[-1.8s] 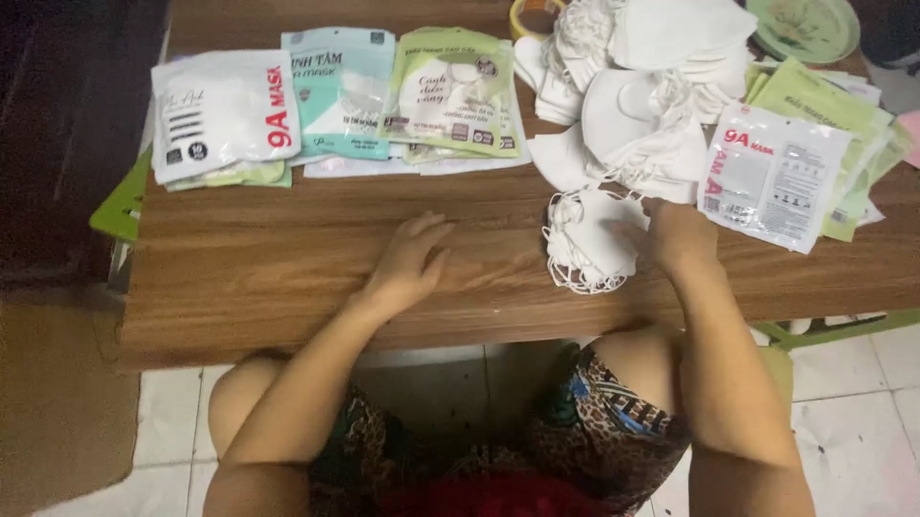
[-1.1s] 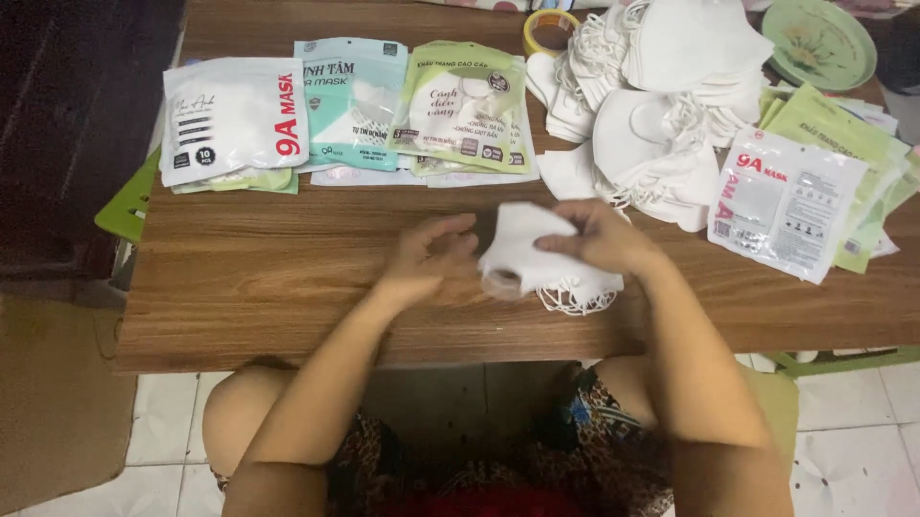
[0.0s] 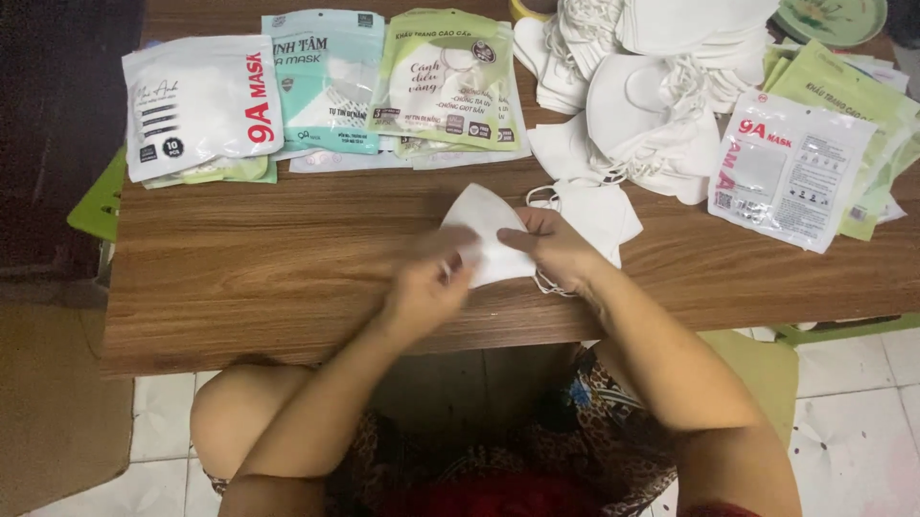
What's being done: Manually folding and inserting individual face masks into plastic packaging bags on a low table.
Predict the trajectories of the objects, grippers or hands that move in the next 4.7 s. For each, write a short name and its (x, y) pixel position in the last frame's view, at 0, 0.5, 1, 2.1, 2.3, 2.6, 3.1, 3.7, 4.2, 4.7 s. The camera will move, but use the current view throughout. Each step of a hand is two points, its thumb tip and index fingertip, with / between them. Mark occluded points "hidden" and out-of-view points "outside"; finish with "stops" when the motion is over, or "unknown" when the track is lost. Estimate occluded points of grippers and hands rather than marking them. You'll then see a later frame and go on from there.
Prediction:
stack of white face masks: (486, 238) (459, 252) (458, 249) (487, 287) (489, 288) (447, 233) (436, 232) (425, 223) (429, 223) (434, 238)
white face mask: (598, 215) (598, 215) (589, 227) (491, 290) (493, 290) hidden hidden hidden hidden hidden
white face mask: hidden hidden hidden (595, 222) (595, 222) (595, 222) (578, 224) (581, 205) (568, 236) (498, 252)
left hand: (483, 259)/(479, 243) (430, 229)/(439, 223) (423, 219)/(433, 211) (459, 258)/(472, 252) (464, 265)/(475, 253) (448, 236)/(454, 221) (405, 220)/(412, 206) (395, 215)/(404, 202) (404, 221)/(407, 199) (416, 215)/(424, 205)
right hand: (503, 230)/(498, 232) (629, 219)/(612, 200) (619, 261)/(600, 234) (505, 262)/(506, 260) (501, 261)/(502, 258) (574, 221)/(568, 216) (596, 247)/(586, 223) (609, 196)/(592, 170) (583, 198)/(598, 203) (533, 235)/(530, 231)

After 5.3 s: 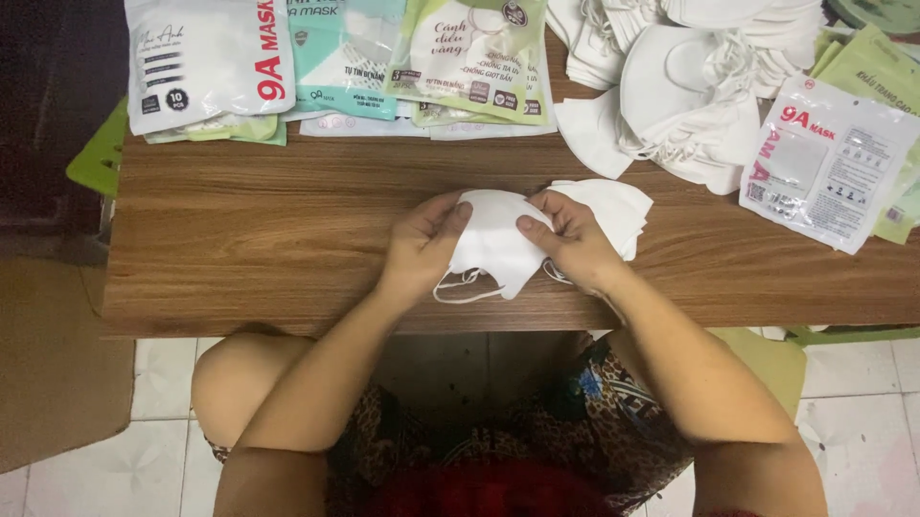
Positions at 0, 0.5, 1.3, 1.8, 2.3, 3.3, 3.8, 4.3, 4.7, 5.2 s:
stack of white face masks: (492, 238) (504, 233) (478, 221) (469, 225) (482, 235) (462, 217) (471, 242) (480, 247) (459, 218) (463, 225)
white face mask: (609, 210) (609, 210) (586, 219) (535, 252) (486, 238) hidden hidden hidden hidden hidden
white face mask: hidden hidden hidden hidden (595, 231) (579, 225) (504, 249) (500, 252) hidden hidden
left hand: (468, 208)/(472, 194) (481, 222)/(476, 170) (448, 214)/(458, 188) (474, 214)/(474, 201) (456, 207)/(459, 203) (437, 194)/(438, 197) (467, 211)/(473, 211) (475, 219)/(474, 213) (426, 194)/(432, 187) (430, 194)/(434, 191)
right hand: (518, 222)/(521, 221) (520, 226)/(525, 214) (586, 211)/(589, 186) (548, 229)/(548, 217) (540, 220)/(542, 206) (597, 210)/(604, 198) (514, 229)/(523, 220) (510, 235)/(516, 224) (591, 213)/(591, 184) (580, 221)/(568, 185)

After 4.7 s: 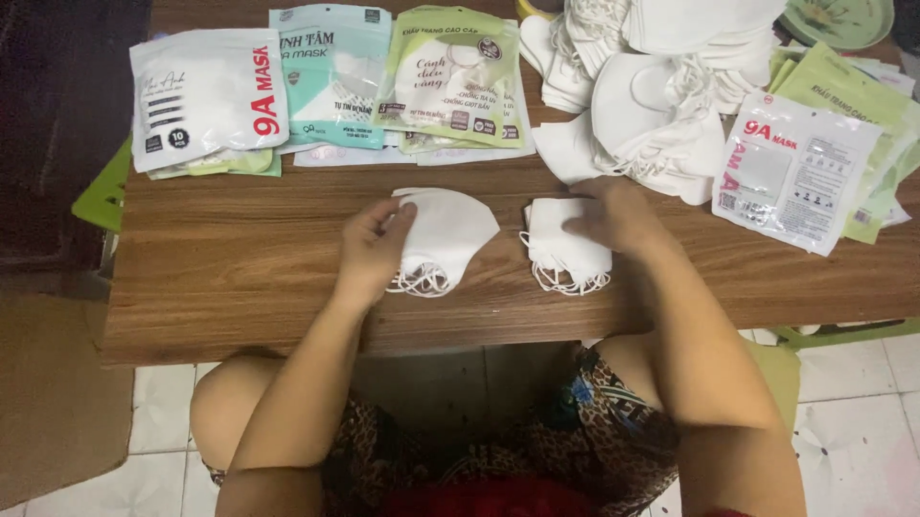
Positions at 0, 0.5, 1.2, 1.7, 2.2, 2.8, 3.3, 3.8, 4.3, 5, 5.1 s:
stack of white face masks: (446, 234) (450, 241) (456, 256) (468, 268) (455, 238) (460, 241) (450, 236) (451, 252) (465, 263) (453, 237) (455, 238)
white face mask: (569, 237) (573, 238) (503, 271) (486, 271) hidden hidden hidden hidden hidden hidden hidden
white face mask: hidden hidden (593, 219) (593, 219) (593, 219) (593, 219) (561, 231) (501, 261) (492, 270) hidden hidden
left hand: (413, 213)/(418, 207) (417, 213)/(421, 210) (452, 235)/(453, 226) (460, 239)/(467, 237) (437, 223)/(438, 217) (427, 216)/(428, 213) (420, 212)/(422, 209) (447, 227)/(445, 222) (458, 239)/(456, 231) (420, 217)/(422, 207) (422, 216)/(424, 209)
right hand: (574, 226)/(573, 198) (564, 233)/(551, 200) (505, 258)/(503, 245) (494, 248)/(497, 236) (546, 210)/(547, 201) (564, 227)/(565, 194) (573, 212)/(573, 197) (508, 237)/(512, 230) (497, 244)/(501, 236) (569, 230)/(573, 197) (570, 229)/(570, 197)

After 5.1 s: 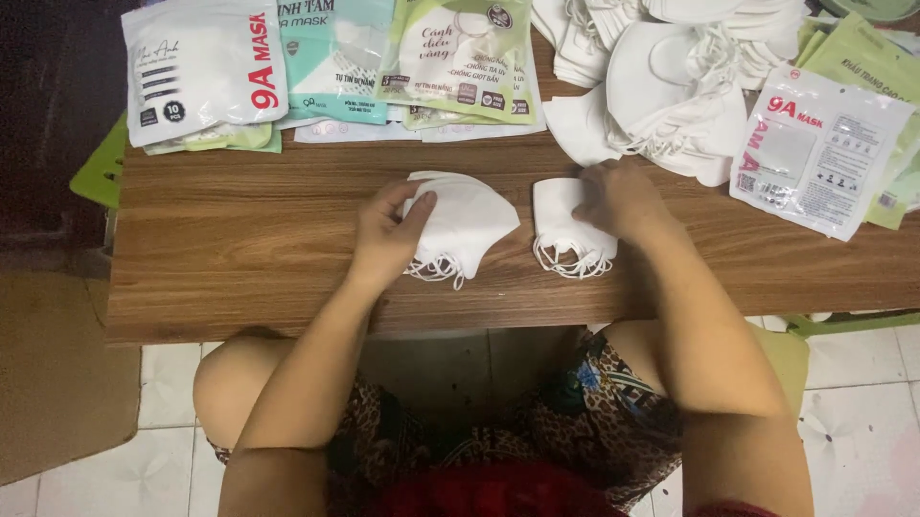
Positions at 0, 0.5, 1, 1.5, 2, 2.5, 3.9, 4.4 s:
stack of white face masks: (463, 221) (465, 222) (456, 216) (478, 246) (474, 237) (463, 222) (484, 244) (469, 230)
white face mask: (572, 218) (574, 217) (540, 231) (502, 256) (485, 241) hidden hidden hidden
white face mask: hidden hidden hidden (608, 204) (608, 204) (608, 204) (501, 249) hidden
left hand: (429, 198)/(432, 190) (432, 200)/(434, 191) (432, 195)/(437, 183) (464, 217)/(466, 210) (458, 216)/(460, 199) (436, 198)/(437, 186) (459, 209)/(464, 203) (445, 203)/(435, 191)
right hand: (581, 214)/(583, 180) (584, 212)/(580, 177) (557, 203)/(560, 192) (511, 225)/(515, 220) (514, 224)/(515, 216) (577, 211)/(576, 181) (509, 216)/(514, 209) (508, 213)/(506, 189)

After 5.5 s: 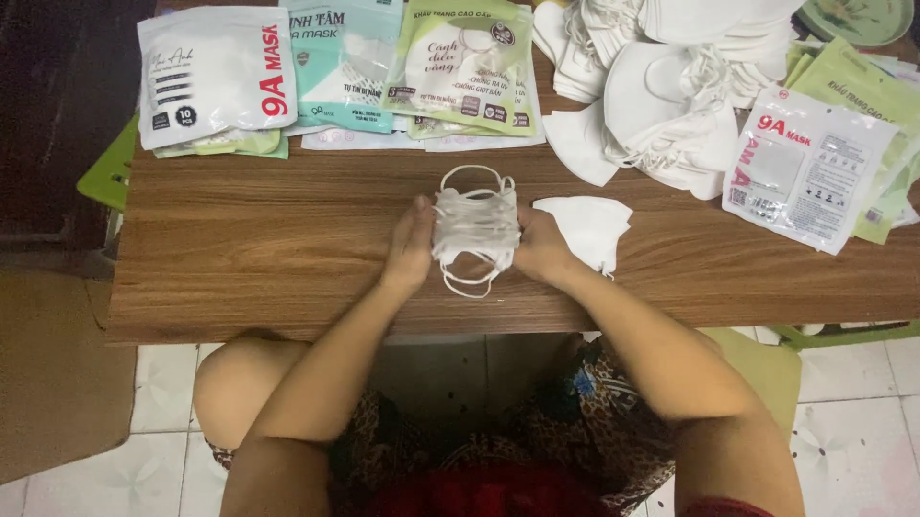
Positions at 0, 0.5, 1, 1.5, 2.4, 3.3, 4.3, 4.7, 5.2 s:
stack of white face masks: (476, 230) (482, 276) (474, 247) (467, 234) (478, 232) stops
left hand: (424, 201)/(454, 205) (431, 194)/(456, 197) (468, 220)/(460, 190) (447, 208)/(456, 195) (456, 211)/(473, 210) (456, 208)/(474, 203) (455, 205)/(477, 202) stops
right hand: (477, 246)/(485, 225) (500, 279)/(493, 237) (496, 216)/(504, 174) (507, 224)/(499, 194) (510, 229)/(506, 211) (513, 209)/(508, 225) (514, 219)/(503, 218) (508, 233)/(503, 219) (508, 229)/(501, 212)

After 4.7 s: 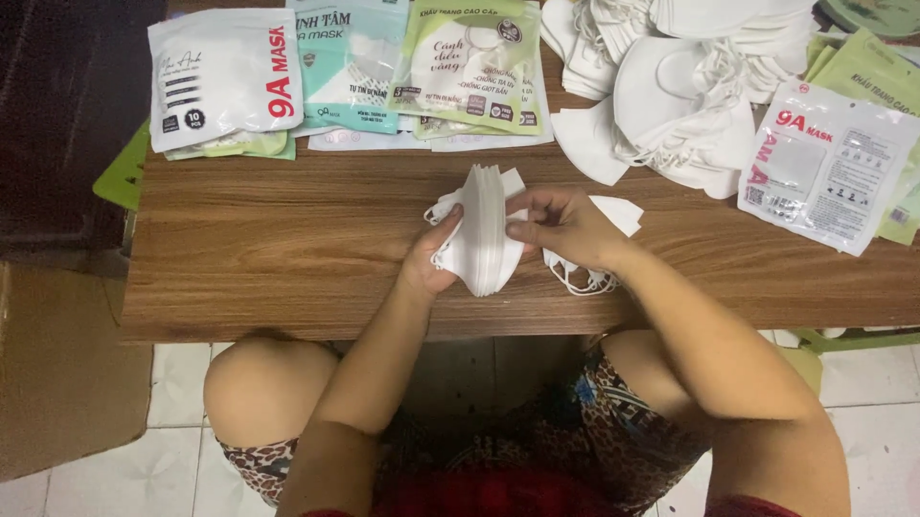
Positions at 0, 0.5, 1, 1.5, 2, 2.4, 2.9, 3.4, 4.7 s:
right hand: (511, 235)/(506, 220) (511, 231)/(504, 213) (515, 216)/(505, 193) (521, 219)/(510, 191) (513, 218)/(506, 193) (515, 212)/(507, 170) (509, 223)/(503, 195) (508, 221)/(500, 196) (512, 219)/(500, 171)

